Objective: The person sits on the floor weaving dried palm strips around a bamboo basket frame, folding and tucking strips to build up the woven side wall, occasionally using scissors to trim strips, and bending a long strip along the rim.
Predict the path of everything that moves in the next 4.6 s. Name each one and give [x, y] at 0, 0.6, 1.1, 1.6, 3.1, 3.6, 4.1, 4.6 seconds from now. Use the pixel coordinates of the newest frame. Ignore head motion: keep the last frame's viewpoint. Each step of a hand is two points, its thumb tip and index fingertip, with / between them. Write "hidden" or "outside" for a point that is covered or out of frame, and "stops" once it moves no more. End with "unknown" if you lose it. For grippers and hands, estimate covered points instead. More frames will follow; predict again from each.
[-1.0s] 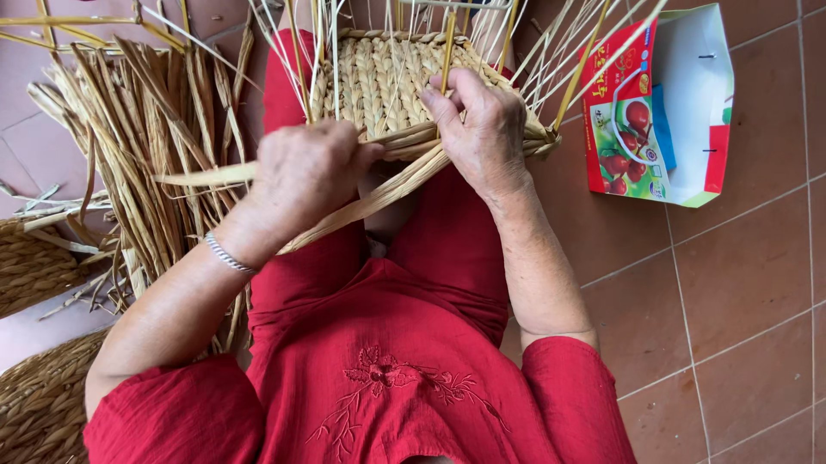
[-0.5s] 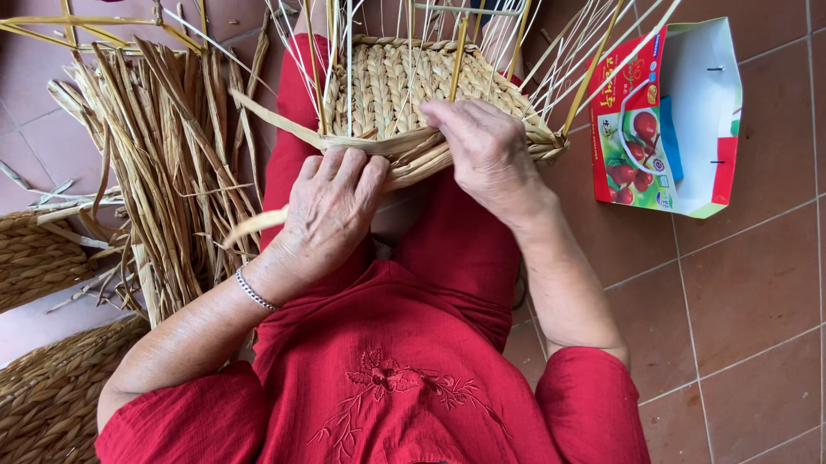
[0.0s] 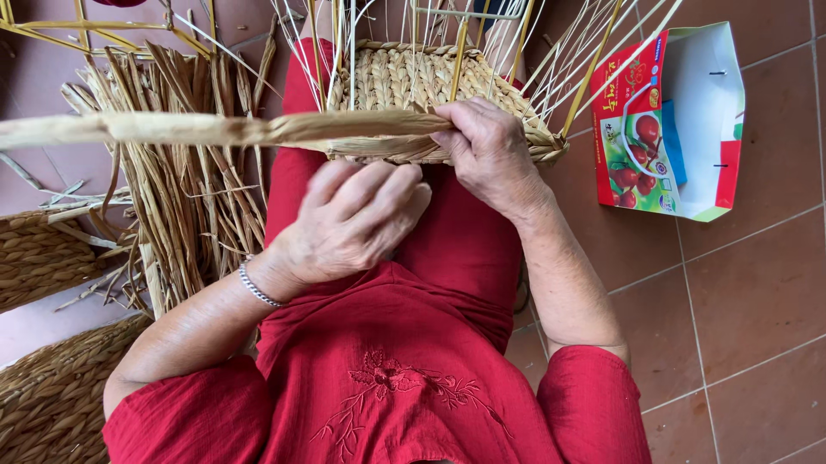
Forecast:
woven basket on bamboo frame: [419, 93] [421, 90] [419, 93] [418, 95] [435, 86] [417, 90] [420, 89] [433, 94]
thin dried palm strip: [283, 136] [259, 141] [244, 160] [254, 169] [382, 49] [260, 99] [211, 179] [283, 139]
thick dried palm strip: [219, 129] [212, 79] [235, 61] [229, 151] [236, 189] [356, 209] [333, 221] [330, 169]
left hand: [402, 189]/[419, 164] [406, 121]/[411, 114] [397, 175]/[398, 136] [365, 167]/[370, 156] [415, 113]/[397, 93] [306, 151]/[351, 148] [322, 137]/[308, 125] [307, 180]/[306, 177]
right hand: [437, 132]/[438, 115] [439, 133]/[436, 120] [426, 137]/[421, 126] [423, 128]/[428, 135] [424, 132]/[423, 124] [403, 128]/[399, 122] [402, 117]/[418, 94] [387, 154]/[372, 127]

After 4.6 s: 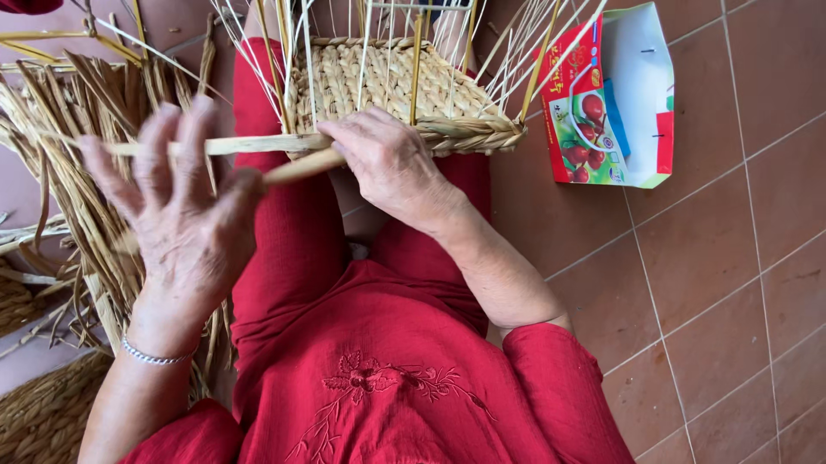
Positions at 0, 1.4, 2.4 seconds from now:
woven basket on bamboo frame: [385, 88] [372, 81] [369, 78]
thin dried palm strip: [232, 144] [285, 158] [118, 204]
thick dried palm strip: [287, 171] [162, 162] [236, 127]
left hand: [263, 185]/[261, 182] [284, 128]/[264, 131] [254, 170]/[230, 165]
right hand: [344, 152]/[326, 125] [335, 111]/[352, 116] [344, 128]/[349, 127]

